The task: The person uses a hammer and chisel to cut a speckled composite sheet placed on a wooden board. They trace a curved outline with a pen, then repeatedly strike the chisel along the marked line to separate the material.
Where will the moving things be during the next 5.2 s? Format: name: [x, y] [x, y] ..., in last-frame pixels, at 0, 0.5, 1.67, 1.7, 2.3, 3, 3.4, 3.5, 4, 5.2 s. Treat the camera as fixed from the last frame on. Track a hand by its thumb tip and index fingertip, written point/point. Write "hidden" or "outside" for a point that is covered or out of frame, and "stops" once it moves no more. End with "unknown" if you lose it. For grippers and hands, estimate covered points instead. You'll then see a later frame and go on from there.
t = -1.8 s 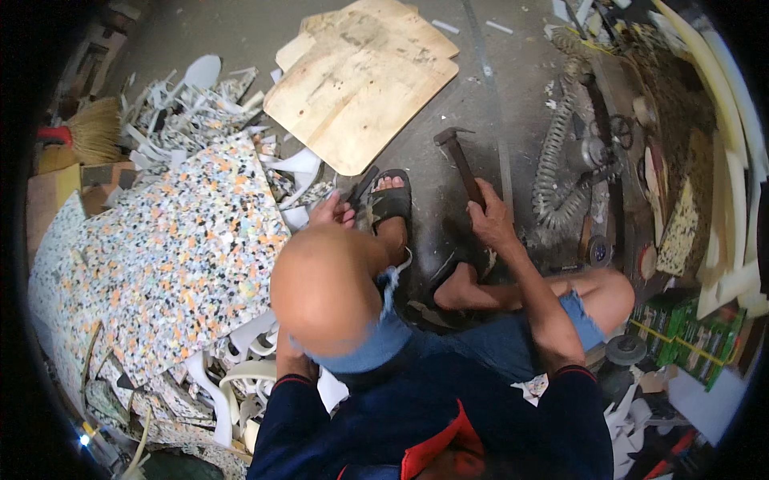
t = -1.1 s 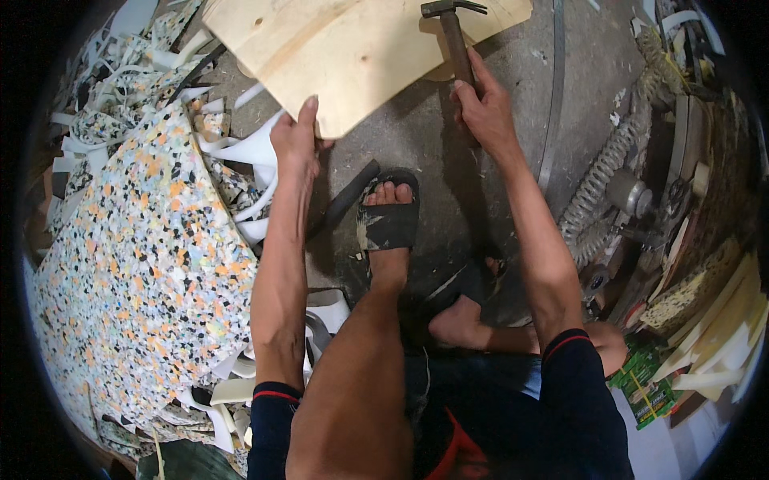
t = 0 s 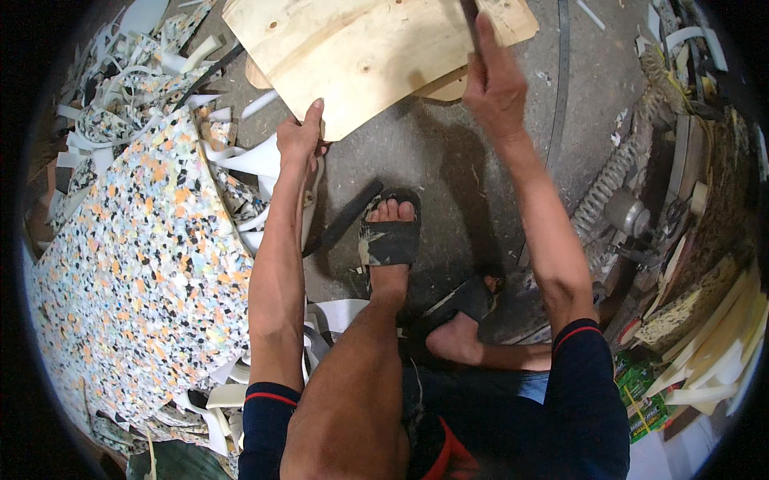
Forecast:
claw hammer: [472, 18] [426, 34] [413, 34] [403, 35] [427, 27] [420, 29] [420, 26] [425, 18] [422, 22] [364, 10]
plywood board with curved pen lines: [370, 34] [367, 29] [358, 28] [357, 28] [354, 25] [352, 23] [354, 21] [356, 23] [354, 19] [370, 47]
left hand: [323, 104]/[316, 124] [324, 99]/[320, 119] [330, 105]/[329, 122] [331, 105]/[330, 122] [331, 108]/[331, 123] [332, 108]/[332, 121] [333, 108]/[330, 122] [334, 109]/[331, 123] [331, 110]/[330, 123] [375, 160]/[384, 172]
right hand: [466, 66]/[461, 24] [458, 81]/[440, 38] [455, 90]/[430, 51] [452, 89]/[423, 54] [448, 65]/[434, 23] [447, 75]/[438, 30] [446, 77]/[434, 30] [446, 74]/[438, 28] [443, 75]/[437, 33] [400, 60]/[387, 17]

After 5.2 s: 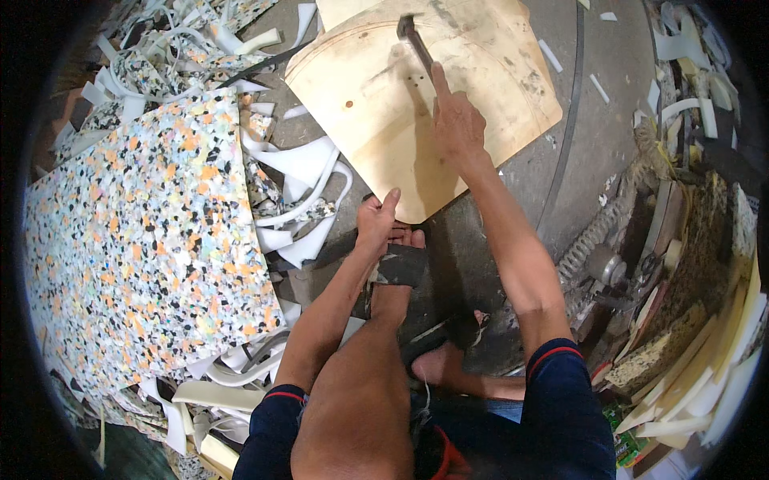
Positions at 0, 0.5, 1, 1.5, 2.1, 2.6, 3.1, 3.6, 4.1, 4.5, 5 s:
claw hammer: [423, 53] [451, 36] [427, 56] [525, 115] [503, 135] [474, 123] [482, 145] [489, 255] stops
plywood board with curved pen lines: [421, 86] [420, 88] [421, 88] [423, 96] [423, 95] [423, 90] [421, 86] [417, 73] [589, 36] [598, 31] [565, 4]
left hand: [396, 189]/[400, 201] [396, 189]/[399, 202] [395, 189]/[399, 200] [393, 188]/[395, 200] [392, 186]/[393, 201] [393, 187]/[391, 201] [395, 187]/[395, 198] [375, 182]/[377, 177] [551, 202]/[538, 178] [397, 174]/[398, 178] [353, 267]/[348, 267]
right hand: [440, 105]/[441, 65] [452, 102]/[458, 60] [437, 112]/[441, 70] [510, 161]/[535, 127] [491, 193]/[501, 160] [488, 174]/[492, 137] [482, 186]/[499, 155] [490, 273]/[505, 264] [687, 161]/[687, 146] [698, 133]/[691, 125] [693, 75]/[672, 73]

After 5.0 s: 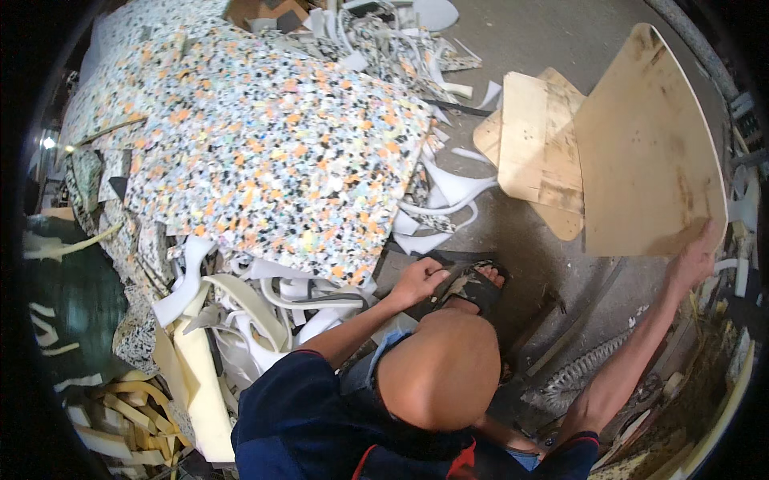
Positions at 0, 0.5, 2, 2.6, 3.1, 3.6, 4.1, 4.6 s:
plywood board with curved pen lines: [649, 162] [625, 187] [631, 343] [642, 348] [637, 333] [632, 335] [634, 340] [690, 329]
speckled foam sheet: [276, 156] [267, 156] [290, 130] outside [581, 149] [588, 149] [581, 144] [589, 154]
left hand: [445, 274]/[438, 274] [247, 225]/[236, 236] [180, 100]/[176, 70] unknown
right hand: [710, 220]/[702, 222] [684, 231]/[679, 229] [638, 380]/[639, 377] [638, 394]/[637, 390] [634, 407]/[630, 406] [652, 401]/[651, 404] [670, 401]/[667, 405] [701, 389]/[696, 395]

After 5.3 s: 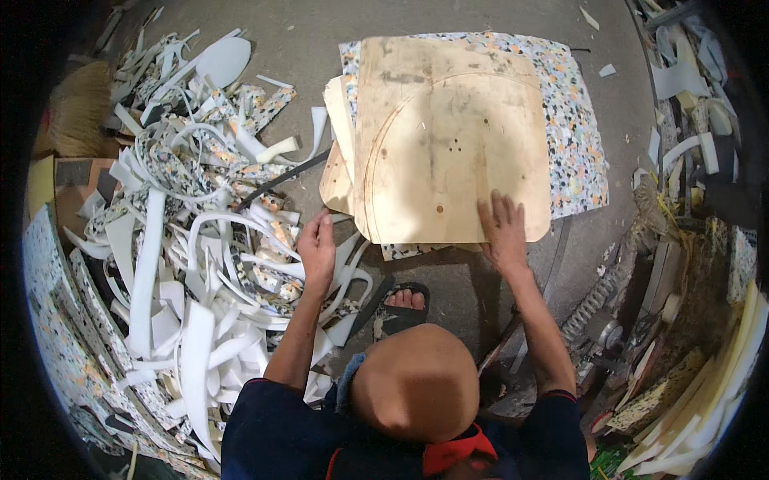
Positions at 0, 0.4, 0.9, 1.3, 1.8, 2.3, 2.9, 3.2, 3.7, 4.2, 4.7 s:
plywood board with curved pen lines: [452, 142] [452, 143] [437, 145] [448, 145] [453, 158] [444, 155] [436, 144] [449, 150] [421, 166] [421, 189] [453, 149]
left hand: [329, 218]/[330, 214] [356, 175]/[359, 181] [366, 208]/[366, 213] [374, 205]/[372, 209] [370, 192]/[368, 202] [355, 188]/[352, 194] [345, 183]/[340, 190] [339, 180]/[336, 185] [346, 179]/[344, 182] [356, 189]/[353, 193] [365, 171]/[347, 168]
right hand: [483, 231]/[478, 199] [527, 180]/[546, 184] [536, 152]/[549, 165] [547, 151]/[555, 167] [548, 165]/[557, 166] [542, 181]/[546, 182] [562, 185]/[560, 187] [518, 217]/[510, 223] [514, 214]/[509, 218] [522, 217]/[516, 221] [524, 222]/[520, 226]

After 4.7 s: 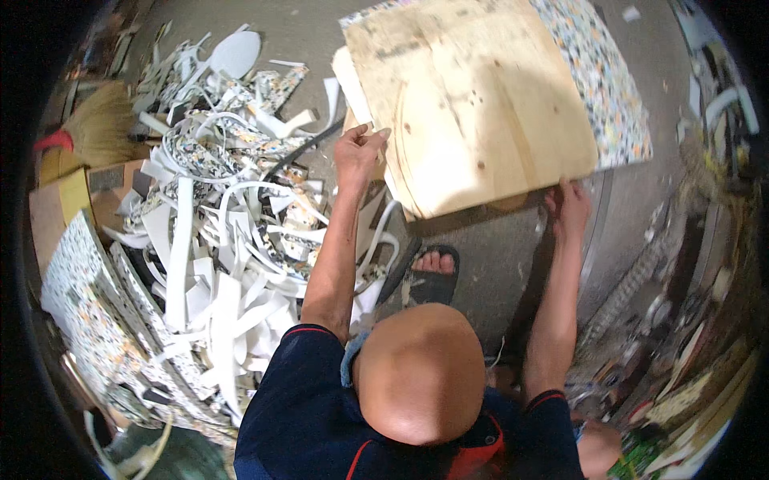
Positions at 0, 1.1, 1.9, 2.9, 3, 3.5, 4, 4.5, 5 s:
plywood board with curved pen lines: [475, 98] [468, 104] [467, 101] [447, 123] [448, 124] [449, 118] [434, 131] [417, 151] [446, 128]
left hand: [384, 130]/[369, 130] [373, 100]/[360, 98] [378, 113]/[372, 122] [398, 231]/[378, 177] [398, 235]/[380, 180] [390, 237]/[384, 188] [388, 232]/[378, 187] [354, 194]/[353, 184] [362, 160]/[364, 155]
right hand: [563, 175]/[559, 179] [550, 174]/[542, 183] [578, 163]/[578, 163] [496, 190]/[494, 199] [495, 190]/[494, 199] [493, 190]/[494, 198] [507, 181]/[509, 190] [499, 193]/[497, 204] [518, 194]/[517, 210]

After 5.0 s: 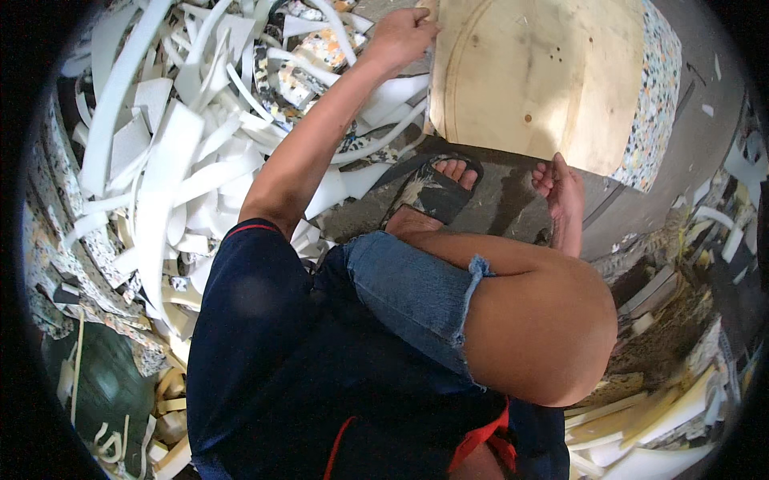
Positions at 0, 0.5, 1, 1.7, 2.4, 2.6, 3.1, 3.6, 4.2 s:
plywood board with curved pen lines: [543, 60] [543, 56] [548, 43] [547, 43] [541, 52] [538, 58] [526, 34] [533, 40] [534, 42]
left hand: [437, 27]/[433, 23] [446, 29]/[447, 23] [439, 33]/[444, 17] [441, 35]/[437, 16] outside outside outside outside outside
right hand: [557, 153]/[546, 164] [559, 155]/[550, 164] [553, 154]/[544, 165] [552, 155]/[544, 167] [552, 152]/[547, 162] [548, 151]/[541, 156] [535, 137]/[524, 146] [601, 155]/[590, 155] [609, 158]/[606, 165]

